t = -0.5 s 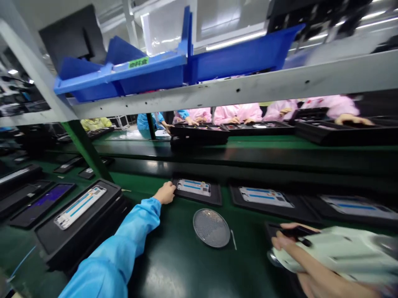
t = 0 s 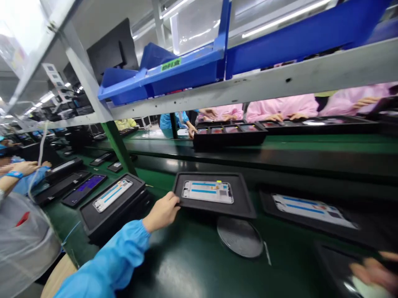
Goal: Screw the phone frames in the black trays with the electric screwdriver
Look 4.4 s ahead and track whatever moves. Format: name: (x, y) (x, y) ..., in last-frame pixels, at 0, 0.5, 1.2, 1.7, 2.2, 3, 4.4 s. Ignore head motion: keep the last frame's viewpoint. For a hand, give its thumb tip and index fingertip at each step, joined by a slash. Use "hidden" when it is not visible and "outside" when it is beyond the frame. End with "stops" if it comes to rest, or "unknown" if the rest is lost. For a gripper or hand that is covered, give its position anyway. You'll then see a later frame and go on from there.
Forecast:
white electric screwdriver: hidden outside (269, 221) (269, 222) (283, 238) (250, 248) outside
black tray: (213, 195) (213, 224) (213, 292) stops
phone frame with blue strips: (208, 191) (212, 221) (222, 295) outside (230, 297) outside outside

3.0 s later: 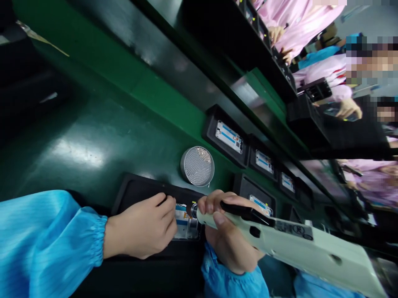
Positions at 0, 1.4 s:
white electric screwdriver: (286, 242) outside
phone frame with blue strips: (173, 222) (189, 233)
left hand: (172, 238)/(172, 216) (175, 240)/(189, 231)
right hand: (217, 212)/(227, 202) (341, 238)/(349, 219)

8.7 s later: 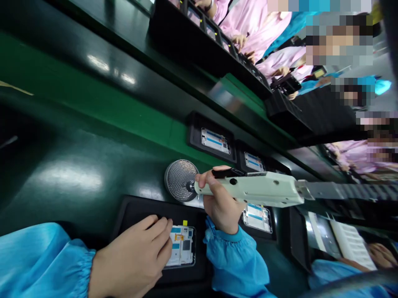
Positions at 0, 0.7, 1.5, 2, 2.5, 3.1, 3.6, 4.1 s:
white electric screwdriver: (252, 189) (310, 273) (268, 271) (264, 277) (393, 276) outside outside outside
phone frame with blue strips: (165, 246) (167, 244) (167, 246) (167, 246) (183, 266) outside outside outside
left hand: (169, 273)/(172, 238) (167, 269)/(173, 237) (167, 268)/(170, 237) (171, 270)/(171, 238) (173, 282)/(185, 264) outside outside/(196, 297) outside/(195, 295)
right hand: (210, 175)/(217, 171) (238, 235)/(246, 222) (202, 237)/(209, 225) (196, 237)/(203, 234) (291, 220)/(305, 215) (308, 233)/(326, 224) (308, 231)/(323, 222) (312, 233)/(325, 223)

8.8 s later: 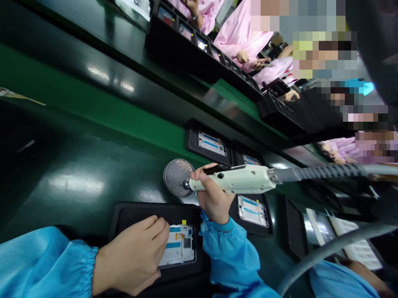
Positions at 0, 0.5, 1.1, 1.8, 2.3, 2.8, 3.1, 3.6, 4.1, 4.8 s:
white electric screwdriver: (235, 180) (233, 180) (276, 209) (253, 251) (252, 255) (250, 254) (247, 255) (245, 256) (276, 265) (258, 252)
left hand: (165, 272)/(166, 234) (166, 272)/(167, 232) (165, 270)/(166, 232) (166, 269)/(168, 231) (167, 267)/(170, 230) (167, 266)/(170, 231) (166, 268)/(170, 237) (167, 269)/(170, 238) (166, 247)/(166, 236) (166, 243)/(164, 236)
right hand: (201, 172)/(206, 168) (201, 172)/(205, 169) (220, 191)/(228, 181) (198, 231)/(204, 219) (193, 229)/(198, 224) (193, 231)/(199, 222) (230, 253)/(203, 217) (263, 278)/(198, 229) (291, 267)/(235, 223) (305, 280)/(204, 216)

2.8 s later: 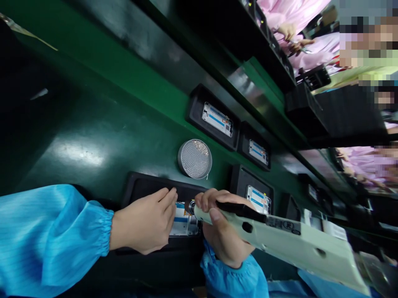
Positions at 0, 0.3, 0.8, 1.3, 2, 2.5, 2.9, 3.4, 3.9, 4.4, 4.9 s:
white electric screwdriver: (280, 237) (281, 237) (280, 238) (312, 251) (289, 236) (305, 245) (341, 258) outside (377, 238) (284, 171) (266, 167)
left hand: (171, 234)/(178, 206) (170, 236)/(177, 211) (172, 237)/(177, 212) (173, 219)/(174, 209) (174, 215)/(172, 210) (173, 212)/(172, 211) (201, 219)/(201, 216) (188, 185)/(186, 190) (178, 201)/(176, 198) (168, 242)/(172, 214) (168, 240)/(172, 214)
right hand: (211, 208)/(221, 200) (257, 233)/(228, 195) (298, 260)/(220, 206) (331, 255)/(264, 206) (337, 268)/(229, 195) (353, 290)/(258, 214) outside/(302, 217) outside/(328, 210) outside/(308, 191) (245, 160)/(245, 151) (225, 156)/(227, 151)

